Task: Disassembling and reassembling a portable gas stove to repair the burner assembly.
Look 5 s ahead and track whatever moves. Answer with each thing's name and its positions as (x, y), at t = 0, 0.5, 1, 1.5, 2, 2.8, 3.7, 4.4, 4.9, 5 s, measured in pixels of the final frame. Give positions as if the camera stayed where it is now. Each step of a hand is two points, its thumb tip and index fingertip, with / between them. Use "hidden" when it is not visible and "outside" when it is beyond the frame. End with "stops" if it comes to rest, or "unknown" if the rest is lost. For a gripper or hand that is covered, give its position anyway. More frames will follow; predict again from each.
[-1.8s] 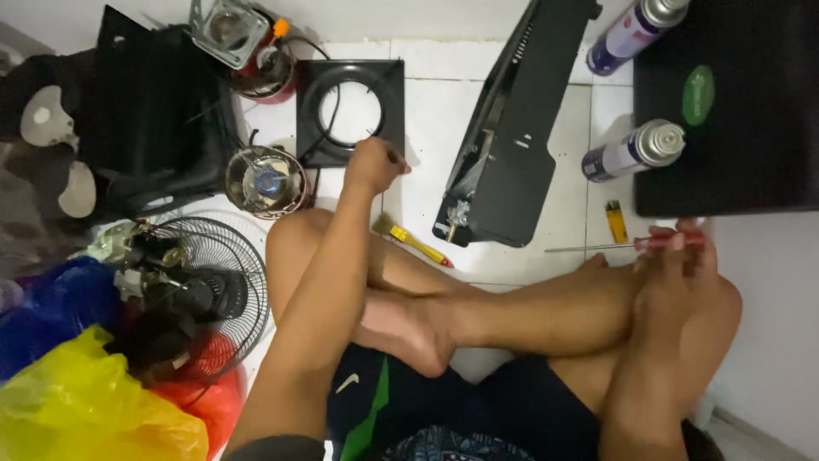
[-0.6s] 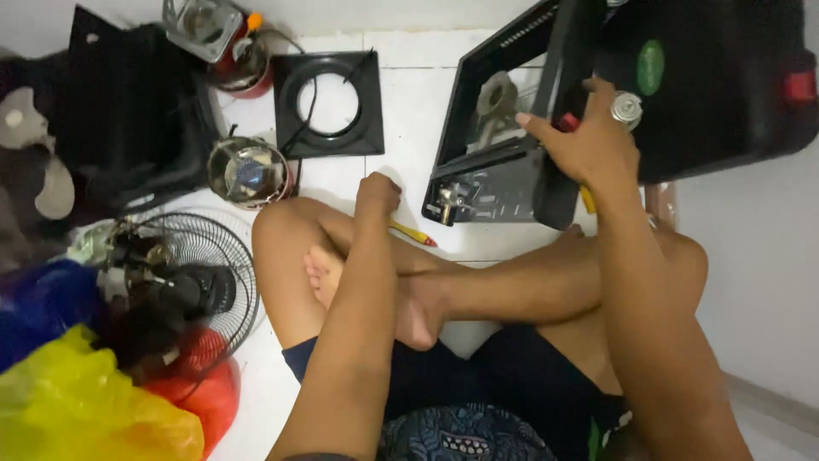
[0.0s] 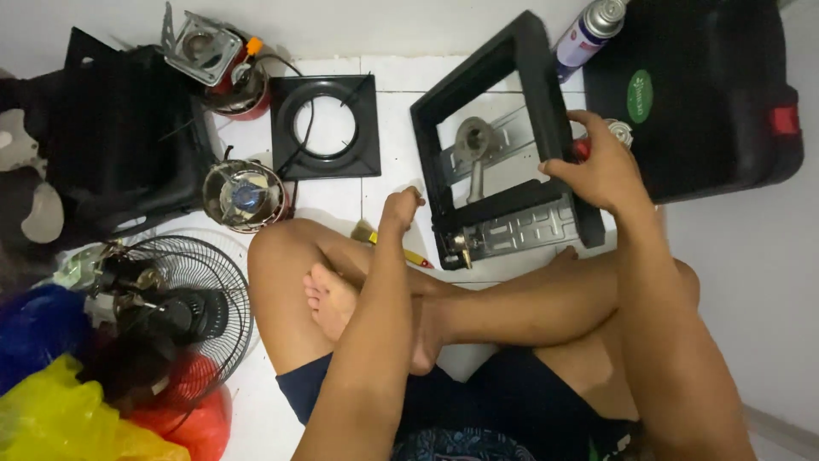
black portable gas stove body: (505, 147) (485, 151) (439, 130) (423, 136) (445, 132) (440, 129) (470, 125) stops
red-handled screwdriver: hidden hidden hidden (559, 63) (678, 125) (500, 244) (466, 238) (465, 237) (492, 247) (492, 247)
black knob faceplate: hidden (476, 256) (477, 225) (477, 221) (507, 211) (512, 198) (545, 188) (519, 196) (529, 192) (536, 191)
left hand: (416, 192)/(420, 202) (436, 195)/(424, 200) (419, 168)/(422, 178) (415, 173)/(417, 184) (447, 167)/(452, 182) (454, 167)/(450, 191) (477, 173)/(466, 198) (456, 171)/(452, 191) (460, 173)/(454, 192) (462, 172)/(458, 195)
right hand: (544, 170)/(569, 120) (541, 139)/(538, 91) (505, 84)/(495, 76) (481, 82)/(487, 55) (595, 126)/(612, 96) (477, 253)/(465, 235) (476, 246)/(472, 240) (469, 244)/(466, 236) (489, 218)/(500, 213) (509, 197)/(515, 203)

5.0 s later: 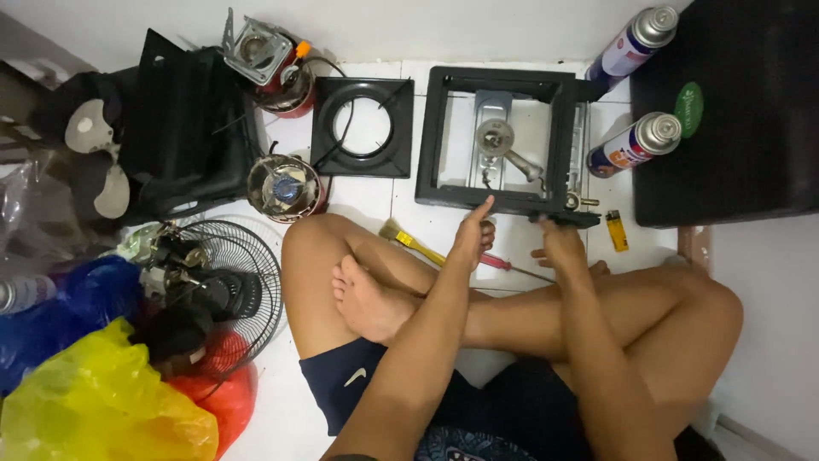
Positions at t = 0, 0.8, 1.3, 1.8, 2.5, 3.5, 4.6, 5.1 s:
black knob faceplate: (572, 220) (572, 216) (568, 212) (572, 206) (572, 208) (555, 220) (551, 240) (532, 242)
left hand: (495, 194)/(490, 216) (480, 197)/(485, 223) (510, 203)/(502, 225) (548, 205)/(541, 193) (542, 202)/(539, 192) (524, 210)/(529, 187) (523, 207)/(528, 186) (517, 207)/(516, 184)
right hand: (544, 221)/(551, 227) (529, 217)/(528, 223) (540, 213)/(532, 218) (544, 212)/(537, 215) (518, 254)/(514, 254) (539, 234)/(567, 221) (570, 245)/(564, 231) (576, 227)/(575, 228)

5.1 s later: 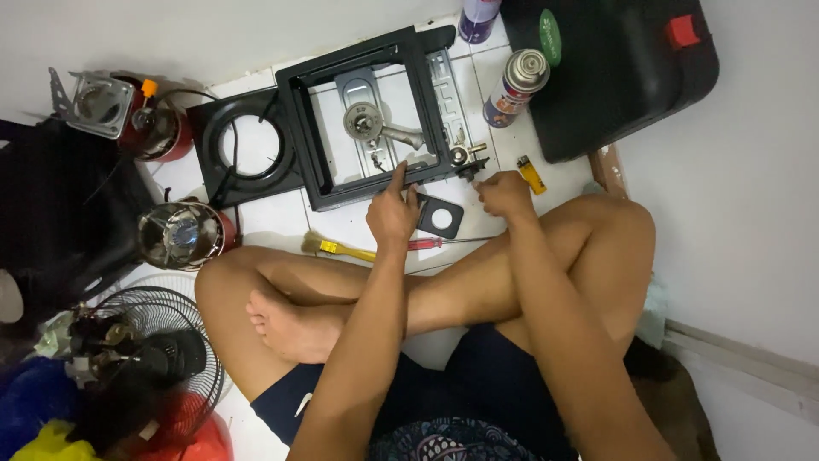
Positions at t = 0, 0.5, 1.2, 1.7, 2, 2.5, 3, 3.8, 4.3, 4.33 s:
round black control knob: (468, 173) (469, 172) (467, 196) (458, 200) (459, 202) (464, 197) (442, 205) stops
left hand: (413, 188)/(405, 164) (413, 186)/(404, 167) (415, 187)/(405, 168) (418, 216)/(402, 211) (422, 220)/(406, 209) (410, 221)/(420, 220) (408, 226)/(418, 223) (376, 221)/(383, 216) (393, 225)/(385, 222) (396, 224)/(391, 221)
right hand: (481, 188)/(484, 188) (468, 177)/(472, 182) (476, 193)/(482, 197) (463, 212)/(467, 216) (456, 214)/(467, 211) (475, 214)/(472, 212) (462, 202)/(467, 199) stops

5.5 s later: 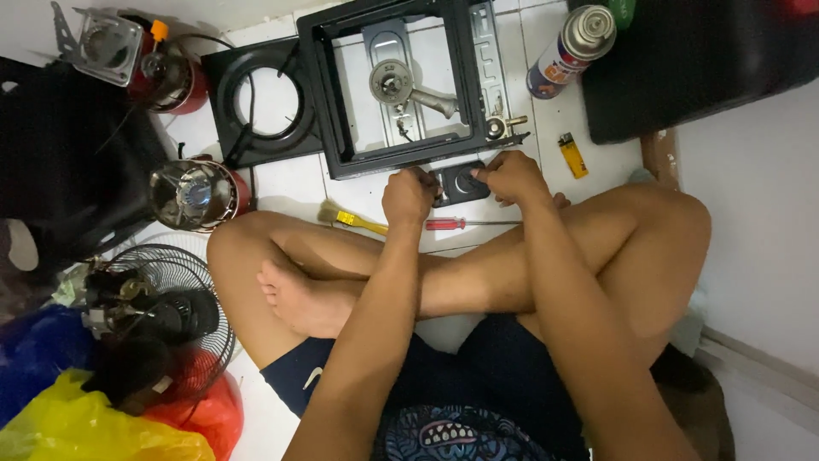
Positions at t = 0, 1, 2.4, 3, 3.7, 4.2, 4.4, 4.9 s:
red-handled screwdriver: (471, 223) (541, 219) (513, 197) (511, 198) (512, 197) (512, 198) (517, 199) (510, 199)
left hand: (432, 188)/(432, 186) (449, 171)/(448, 127) (473, 140)/(484, 95) stops
right hand: (480, 175)/(491, 175) (524, 227)/(534, 212) (524, 229)/(514, 220) (522, 231)/(515, 219) (524, 233)/(514, 220) (525, 229)/(515, 223) (537, 215)/(516, 227) (521, 213)/(501, 229)

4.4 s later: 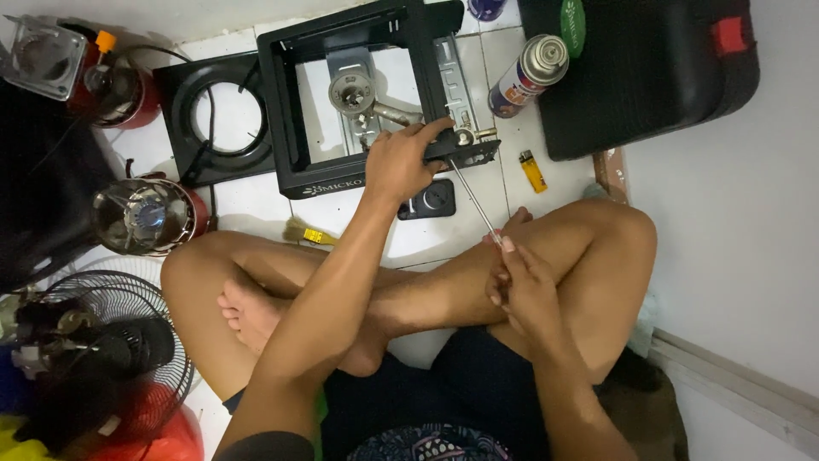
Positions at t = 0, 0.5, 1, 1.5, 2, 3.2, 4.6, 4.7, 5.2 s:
right hand: (507, 238)/(486, 249) (491, 235)/(473, 251) (490, 232)/(472, 252) (486, 221)/(474, 246) (488, 222)/(482, 239) (467, 233)/(482, 243) (481, 222)/(477, 237) (477, 230)/(473, 244) (481, 235)/(472, 265)

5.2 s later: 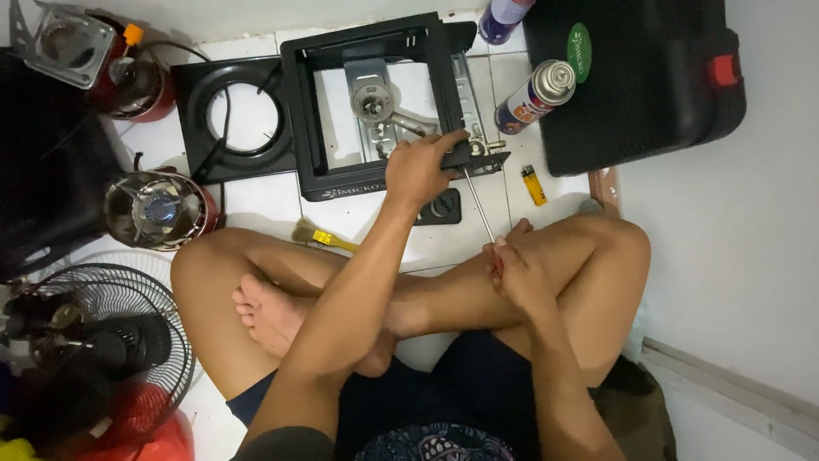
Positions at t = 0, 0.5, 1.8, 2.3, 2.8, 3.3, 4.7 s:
black portable gas stove body: (388, 106) (386, 107) (387, 105) (394, 102) (397, 103) (397, 98) (401, 96)
red-handled screwdriver: (490, 234) (489, 233) (493, 231) (504, 225) (541, 205) (526, 201) (531, 190)
left hand: (454, 173)/(465, 134) (454, 172)/(465, 134) (455, 171)/(470, 143) (459, 189)/(474, 125) (450, 174)/(474, 111) (449, 175)/(471, 117) (452, 164)/(470, 109)
right hand: (494, 239)/(484, 268) (483, 240)/(496, 249) (490, 243)/(507, 244) (496, 234)/(518, 232) (560, 224)/(572, 217) (572, 200)/(536, 214) (555, 206)/(533, 204)

